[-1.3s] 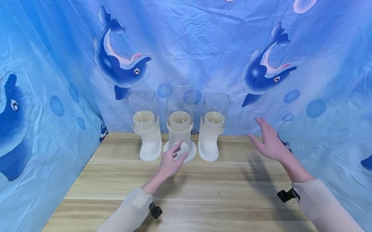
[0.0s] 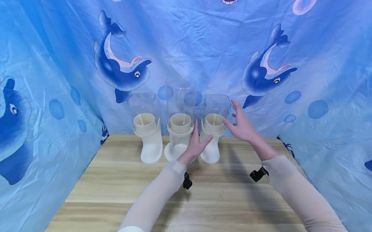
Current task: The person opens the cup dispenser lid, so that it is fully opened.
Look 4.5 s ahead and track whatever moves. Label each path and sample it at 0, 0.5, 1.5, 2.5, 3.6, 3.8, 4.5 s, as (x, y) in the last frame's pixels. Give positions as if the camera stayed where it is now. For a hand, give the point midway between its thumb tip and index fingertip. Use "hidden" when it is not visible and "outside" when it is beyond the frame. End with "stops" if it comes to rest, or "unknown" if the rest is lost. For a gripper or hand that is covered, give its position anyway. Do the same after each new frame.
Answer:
white cup dispenser with narrow base: (212, 139) (211, 138) (214, 149) (208, 173) stops
clear plastic dispenser lid: (216, 113) (216, 112) (219, 119) (213, 143) stops
left hand: (202, 127) (206, 125) (208, 133) (199, 158) (196, 150) stops
right hand: (226, 108) (222, 108) (226, 117) (221, 144) (225, 145) (228, 141) (227, 142)

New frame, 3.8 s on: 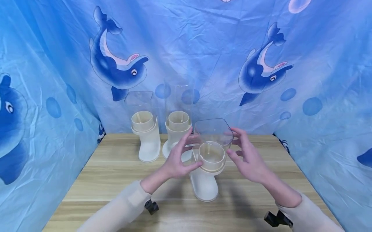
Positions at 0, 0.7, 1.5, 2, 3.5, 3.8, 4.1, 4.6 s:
white cup dispenser with narrow base: (208, 170) (207, 169) (206, 168) (206, 167) (202, 164) stops
clear plastic dispenser lid: (213, 140) (212, 140) (211, 138) (210, 138) (205, 138) stops
right hand: (226, 139) (226, 139) (227, 139) (226, 139) (219, 136) (219, 136) (218, 138) (203, 123)

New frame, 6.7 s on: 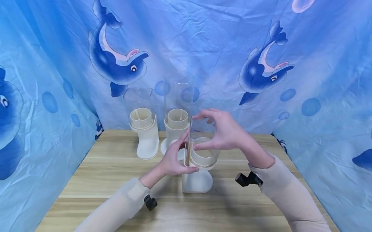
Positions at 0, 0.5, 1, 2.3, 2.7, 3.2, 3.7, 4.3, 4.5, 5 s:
white cup dispenser with narrow base: (200, 165) (200, 165) (200, 165) (197, 167) (195, 169) (194, 170) (194, 171) (194, 170) (196, 168) (206, 155)
clear plastic dispenser lid: (207, 139) (207, 137) (217, 130) (248, 131) (245, 137) (243, 140) (242, 144) stops
left hand: (190, 149) (190, 149) (191, 150) (201, 150) (201, 151) (200, 153) (201, 153) (198, 153) (199, 151) (209, 138)
right hand: (190, 134) (191, 132) (203, 120) (245, 113) (244, 115) (240, 121) (240, 126) (240, 135) stops

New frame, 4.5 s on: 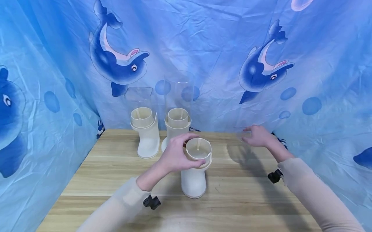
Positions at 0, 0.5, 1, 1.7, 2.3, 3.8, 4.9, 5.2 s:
white cup dispenser with narrow base: (196, 166) (206, 153) (212, 138) (209, 134) stops
left hand: (199, 149) (209, 136) (215, 123) (213, 118) (214, 116) (160, 92) (169, 105) (170, 107)

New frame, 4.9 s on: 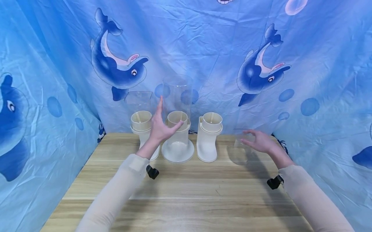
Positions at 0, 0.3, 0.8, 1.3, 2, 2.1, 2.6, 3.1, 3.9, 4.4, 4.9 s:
round-base cup dispenser with clear cover: (177, 124) (177, 124) (177, 124) (177, 124) (177, 124) (177, 124) (177, 124) (178, 125) (178, 125) (180, 132) (190, 141)
left hand: (168, 108) (169, 110) (169, 111) (170, 111) (170, 113) (170, 113) (170, 113) (170, 113) (169, 108) (170, 115) (178, 128)
right hand: (240, 136) (240, 136) (240, 136) (240, 135) (240, 107) (236, 102) (209, 87) (191, 85) (184, 92) (187, 98) (201, 107)

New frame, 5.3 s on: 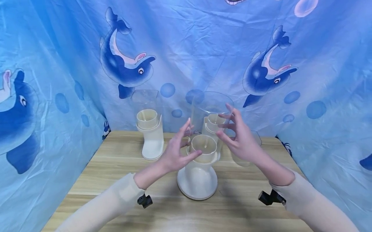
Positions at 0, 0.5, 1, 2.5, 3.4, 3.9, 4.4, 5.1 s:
left hand: (192, 136) (194, 140) (192, 142) (194, 141) (196, 144) (196, 143) (198, 147) (198, 149)
right hand: (218, 117) (219, 122) (221, 123) (224, 127) (224, 126) (224, 128) (224, 130) (222, 130)

